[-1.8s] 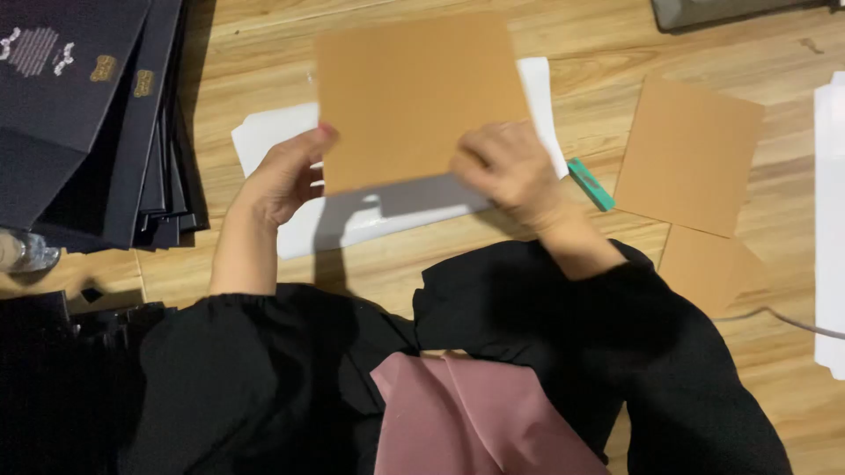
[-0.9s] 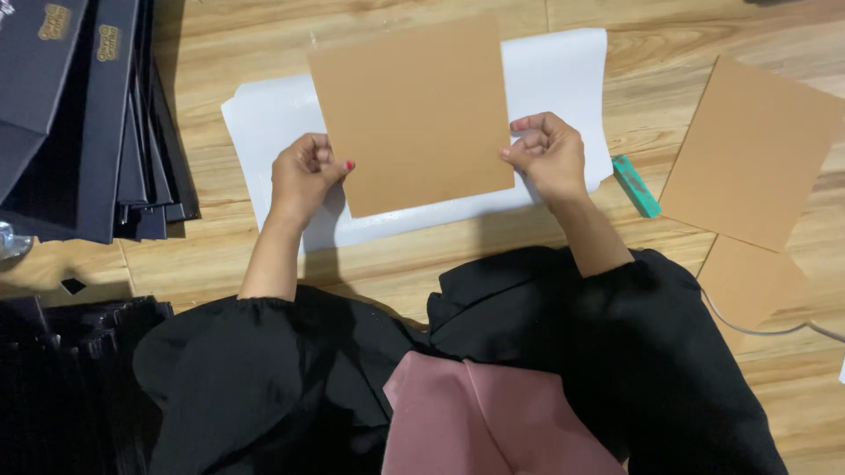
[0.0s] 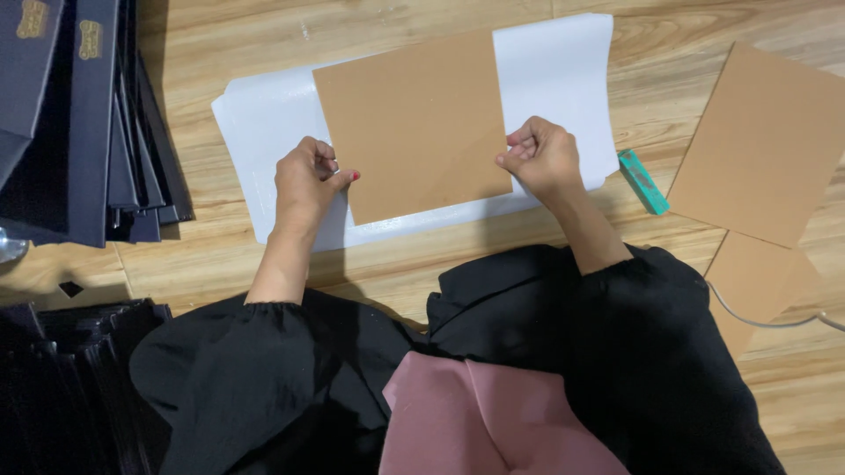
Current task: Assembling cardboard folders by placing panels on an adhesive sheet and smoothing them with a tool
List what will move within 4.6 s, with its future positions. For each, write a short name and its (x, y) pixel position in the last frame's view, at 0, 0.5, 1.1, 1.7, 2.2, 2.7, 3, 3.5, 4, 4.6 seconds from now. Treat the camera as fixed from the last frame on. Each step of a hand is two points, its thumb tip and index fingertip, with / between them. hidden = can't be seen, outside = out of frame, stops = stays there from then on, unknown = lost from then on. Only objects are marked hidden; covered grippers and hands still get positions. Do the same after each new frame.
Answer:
white adhesive sheet with navy backing: (554, 86) (554, 86) (554, 86) (554, 86) (554, 86) (551, 117) (550, 110) (532, 126) (528, 128) (557, 99)
left hand: (354, 176)/(331, 162) (352, 175)/(329, 160) (354, 177)/(328, 163) (356, 177)/(330, 163) (360, 180)/(364, 100) (354, 172)/(390, 115) (356, 170)/(391, 114) (347, 169)/(386, 107) (346, 173)/(383, 110) (350, 178)/(384, 120)
right hand: (501, 160)/(509, 145) (500, 162)/(510, 145) (503, 162)/(511, 147) (505, 161)/(514, 146) (504, 164)/(489, 95) outside/(594, 14) (518, 10)/(540, 17) (493, 60)/(501, 40) (478, 65)/(473, 36) (490, 195)/(481, 130)

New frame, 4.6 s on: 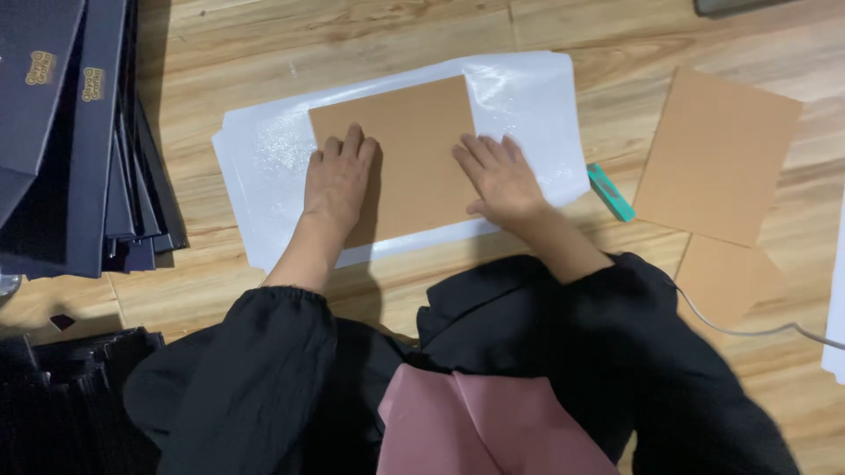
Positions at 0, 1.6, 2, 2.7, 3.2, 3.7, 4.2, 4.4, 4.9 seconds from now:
narrow brown cardboard panel: (713, 281) (713, 281) (713, 318) (750, 323) (444, 168) (308, 189) (288, 181) stops
large brown cardboard panel: (718, 156) hidden (718, 122) stops
left hand: (336, 200)/(366, 146) (404, 212)/(402, 187) (402, 218)/(406, 207) (407, 234)/(409, 208) (338, 175)/(373, 153) (267, 185)/(259, 177) (249, 187)/(245, 179) stops

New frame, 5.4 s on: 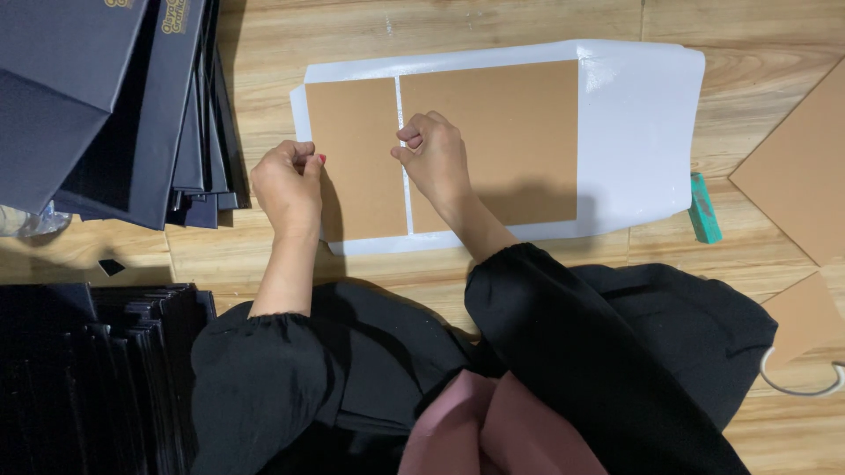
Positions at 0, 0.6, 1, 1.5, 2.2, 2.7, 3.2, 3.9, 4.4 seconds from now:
large brown cardboard panel: (494, 145) (494, 145) (494, 145) (475, 154) (469, 148) stops
white adhesive sheet with navy backing: (634, 136) (634, 136) (634, 136) (614, 146) (611, 183) (603, 154) (556, 146) stops
narrow brown cardboard panel: (358, 158) (358, 159) (360, 157) (343, 166) (335, 158) stops
narrow brown cardboard panel: (803, 319) (803, 319) (803, 319) (803, 319) (803, 319) (803, 319) (803, 319) outside (648, 136)
left hand: (319, 159)/(312, 151) (319, 161)/(315, 155) (321, 157)/(317, 151) (461, 204)/(459, 165) (675, 112)/(685, 112) (609, 65)/(671, 10) (603, 252)/(618, 228) (682, 203)/(664, 172) (583, 129)/(588, 120)
right hand: (397, 153)/(403, 141) (397, 153)/(403, 139) (415, 140)/(408, 131) (654, 173)/(664, 163) (639, 215)/(662, 171) (637, 219)/(652, 176) (802, 298)/outside outside (672, 146)/(686, 129)

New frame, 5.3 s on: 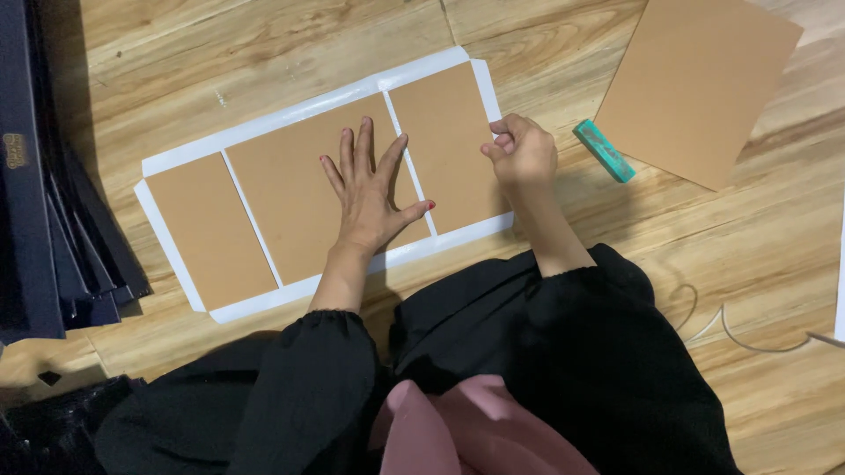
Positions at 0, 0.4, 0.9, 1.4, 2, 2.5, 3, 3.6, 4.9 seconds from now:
large brown cardboard panel: (327, 189) (327, 189) (327, 189) (327, 189) (327, 189) (327, 189) (353, 132) (330, 147) (307, 143)
white adhesive sheet with navy backing: (409, 164) (409, 164) (409, 164) (409, 164) (409, 164) (409, 164) (434, 160) (382, 213) (380, 218)
narrow brown cardboard panel: (213, 232) (213, 232) (213, 232) (213, 232) (213, 232) (213, 232) (223, 89) (248, 11) (239, 26)
narrow brown cardboard panel: (452, 148) (449, 148) (449, 147) (449, 149) (449, 148) (454, 151) (472, 176) (394, 254) (407, 254)
teal smoothing tool: (603, 150) (603, 150) (603, 150) (603, 150) (603, 150) (603, 150) (603, 150) (603, 150) (545, 128)
left hand: (435, 207)/(405, 139) (433, 207)/(405, 140) (431, 206)/(405, 136) (433, 206)/(406, 136) (435, 206)/(407, 137) (392, 195)/(329, 158) (370, 182)/(327, 109) (342, 91)/(387, 49) (380, 155)/(390, 122)
right hand: (487, 150)/(492, 131) (486, 151)/(491, 132) (483, 151)/(488, 131) (485, 150)/(490, 132) (486, 150)/(491, 130) (491, 129)/(504, 106) (465, 132)/(486, 82) (427, 227)/(443, 167) (545, 147)/(553, 130)

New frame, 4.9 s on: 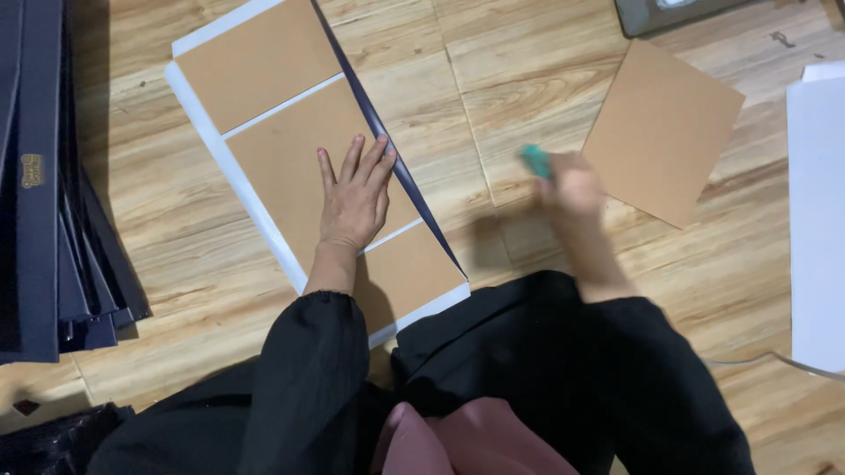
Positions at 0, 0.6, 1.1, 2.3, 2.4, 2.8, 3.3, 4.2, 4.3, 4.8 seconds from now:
teal smoothing tool: (539, 164) (440, 268) (407, 194) (368, 67) (349, 58) (331, 41) (316, 7) (365, 79) (362, 84) (414, 248)
right hand: (534, 180)/(541, 166) (460, 275)/(443, 260) (423, 210)/(412, 190) (375, 100)/(375, 79) (359, 83)/(352, 54) (345, 59)/(336, 29) (321, 33)/(319, 4) (381, 108)/(380, 97) (374, 102)/(370, 84) (424, 243)/(425, 236)

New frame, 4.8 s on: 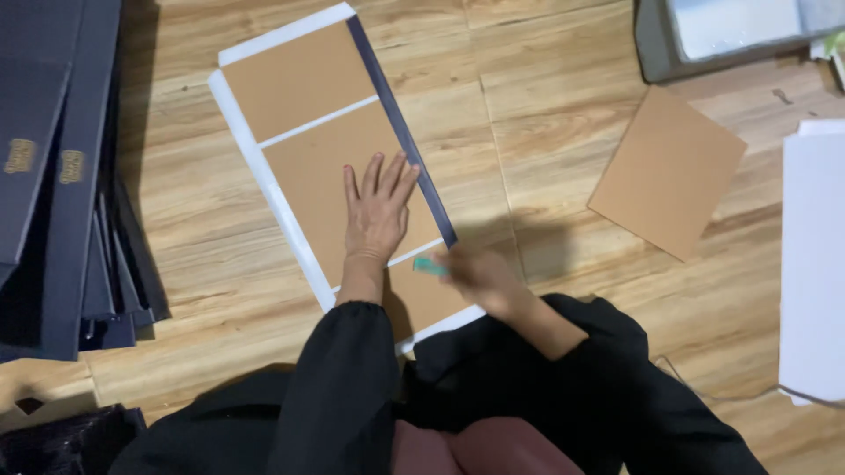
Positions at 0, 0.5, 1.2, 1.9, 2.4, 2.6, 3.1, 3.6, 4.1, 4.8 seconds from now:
large brown cardboard panel: (353, 191) (353, 191) (381, 157) (352, 196) (329, 194) (327, 197) (320, 202) stops
white adhesive sheet with navy backing: (396, 261) (396, 261) (416, 266) (317, 110) (290, 123) (286, 128) (279, 134) stops
narrow brown cardboard panel: (298, 80) (298, 80) (318, 63) (392, 299) (384, 301) (386, 301) stops
narrow brown cardboard panel: (422, 296) (422, 296) (476, 268) (268, 77) (268, 78) (263, 82) (253, 92) stops
teal smoothing tool: (430, 267) (466, 308) (566, 254) (583, 239) (583, 239) (583, 239) (473, 204) (421, 271) (397, 177) (328, 90)
left hand: (401, 197)/(420, 166) (410, 194)/(422, 167) (463, 270)/(503, 205) (330, 166)/(296, 107) (352, 197)/(388, 149) (372, 212)/(381, 156) (362, 192)/(370, 164) (358, 190)/(369, 166) stops
right hand: (444, 263)/(445, 256) (478, 321)/(474, 305) (594, 216)/(583, 206) (435, 274)/(453, 227) (435, 276)/(430, 238) (439, 284)/(433, 248) (467, 222)/(479, 193) (432, 284)/(434, 275) (399, 201)/(407, 179) (344, 118)/(337, 94)

